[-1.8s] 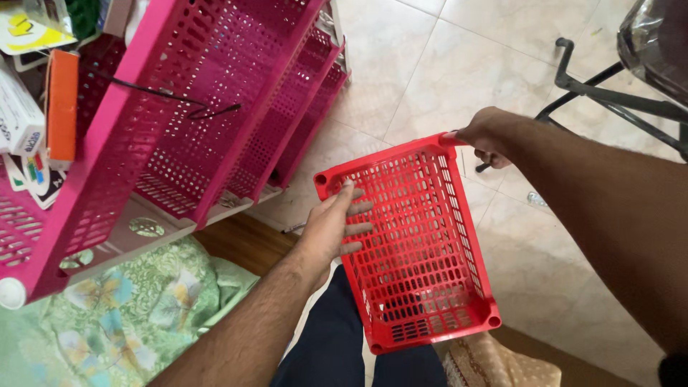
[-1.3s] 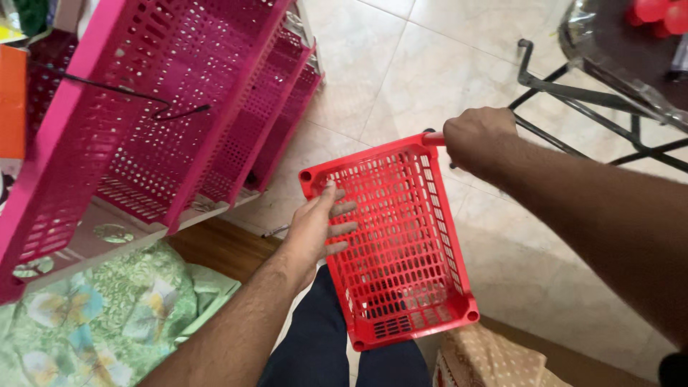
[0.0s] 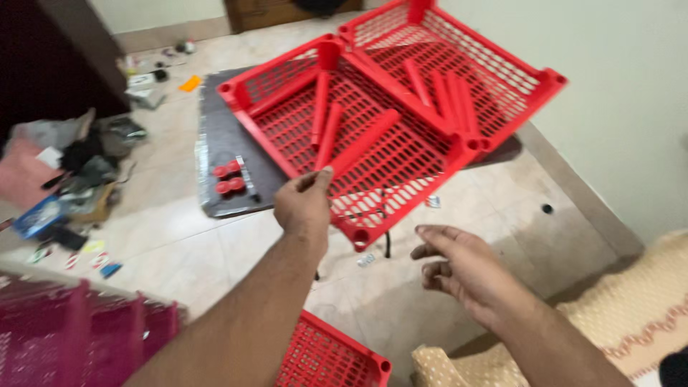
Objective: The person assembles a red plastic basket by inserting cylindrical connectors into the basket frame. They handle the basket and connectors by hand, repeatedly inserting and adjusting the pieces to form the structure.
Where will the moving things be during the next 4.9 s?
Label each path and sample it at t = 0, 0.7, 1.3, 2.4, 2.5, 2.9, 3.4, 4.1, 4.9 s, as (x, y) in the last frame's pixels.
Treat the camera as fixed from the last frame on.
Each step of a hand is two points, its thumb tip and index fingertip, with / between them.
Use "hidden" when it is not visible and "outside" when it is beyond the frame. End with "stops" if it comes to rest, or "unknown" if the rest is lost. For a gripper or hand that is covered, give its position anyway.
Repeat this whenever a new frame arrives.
red two-tier basket rack: (328, 357) (328, 357) (328, 357) (229, 351) (220, 354) (229, 379) outside hidden hidden
red cylindrical connector tube: (362, 144) outside stops
left hand: (329, 171)/(326, 175) (275, 249)/(273, 245) outside outside outside outside outside outside outside
right hand: (427, 229)/(420, 235) (425, 268)/(421, 270) (380, 371)/(380, 374) (350, 360)/(346, 373) (336, 363)/(334, 370) (342, 360)/(338, 373) (394, 380)/outside outside/(465, 364) outside

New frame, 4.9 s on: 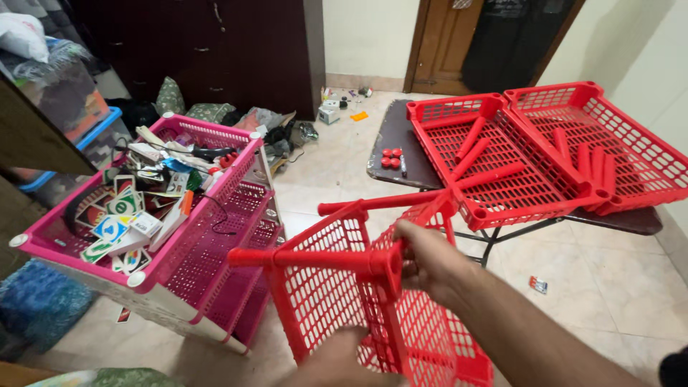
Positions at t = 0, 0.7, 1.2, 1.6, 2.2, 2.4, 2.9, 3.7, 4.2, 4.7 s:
red two-tier basket rack: (365, 296) (380, 275) (357, 276) (346, 277) (352, 276) (362, 282) (380, 292) (362, 292) stops
left hand: (399, 370)/(377, 340) (428, 283)/(395, 231) (410, 304)/(388, 253) (432, 302)/(383, 277) (433, 313)/(387, 291) (437, 303)/(393, 285) (404, 262)/(371, 227) (402, 238)/(383, 210) (402, 246)/(385, 224) (389, 241)/(363, 237)
right hand: (393, 230)/(391, 244) (415, 222)/(406, 234) (407, 251)/(389, 255) (412, 248)/(403, 255) (429, 261)/(414, 259) (440, 254)/(425, 254) (449, 265)/(435, 250) (441, 248)/(452, 226) (421, 194)/(415, 208) (413, 196)/(407, 210)

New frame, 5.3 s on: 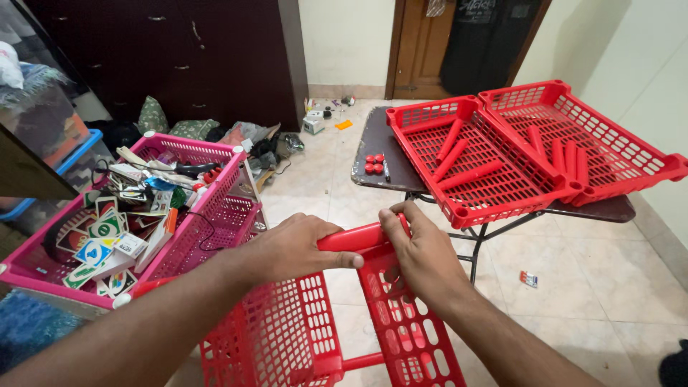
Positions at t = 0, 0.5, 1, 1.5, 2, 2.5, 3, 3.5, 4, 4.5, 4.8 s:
red two-tier basket rack: (344, 312) (361, 302) (366, 310) (364, 317) (356, 316) (348, 320) (345, 323) (351, 319) stops
left hand: (360, 263)/(342, 258) (300, 254)/(272, 251) (297, 264)/(286, 253) (308, 282)/(299, 244) (295, 282)/(299, 244) (286, 284)/(291, 250) (267, 292)/(269, 250) (277, 259)/(284, 235) (285, 281)/(268, 247) (276, 290)/(249, 232) (287, 291)/(169, 284)
right hand: (382, 210)/(384, 222) (425, 184)/(416, 203) (440, 198)/(429, 215) (422, 215)/(420, 229) (412, 213)/(408, 228) (401, 216)/(393, 231) (405, 217)/(398, 231) (402, 214)/(398, 229) (401, 212)/(396, 232) (407, 213)/(400, 228) (425, 211)/(417, 225)

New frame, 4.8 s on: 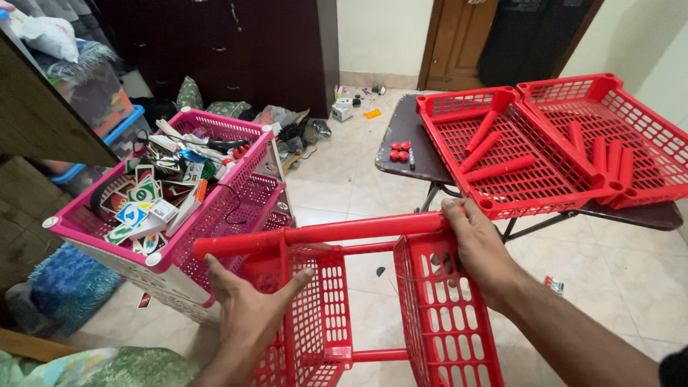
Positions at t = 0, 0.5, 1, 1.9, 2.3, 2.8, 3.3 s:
red two-tier basket rack: (368, 303) (366, 292) (360, 279) (365, 282) (376, 284) (376, 284) (387, 292)
left hand: (307, 271)/(199, 254) (299, 243)/(261, 239) (312, 221)/(274, 207) (437, 207)/(420, 164) (429, 214)/(418, 191) (418, 203)/(412, 207) (406, 209)/(390, 184)
right hand: (449, 202)/(439, 217) (458, 192)/(447, 205) (477, 177)/(462, 192) (451, 159)/(435, 171) (437, 172)/(428, 188) (421, 170)/(414, 183) (458, 147)/(447, 169)

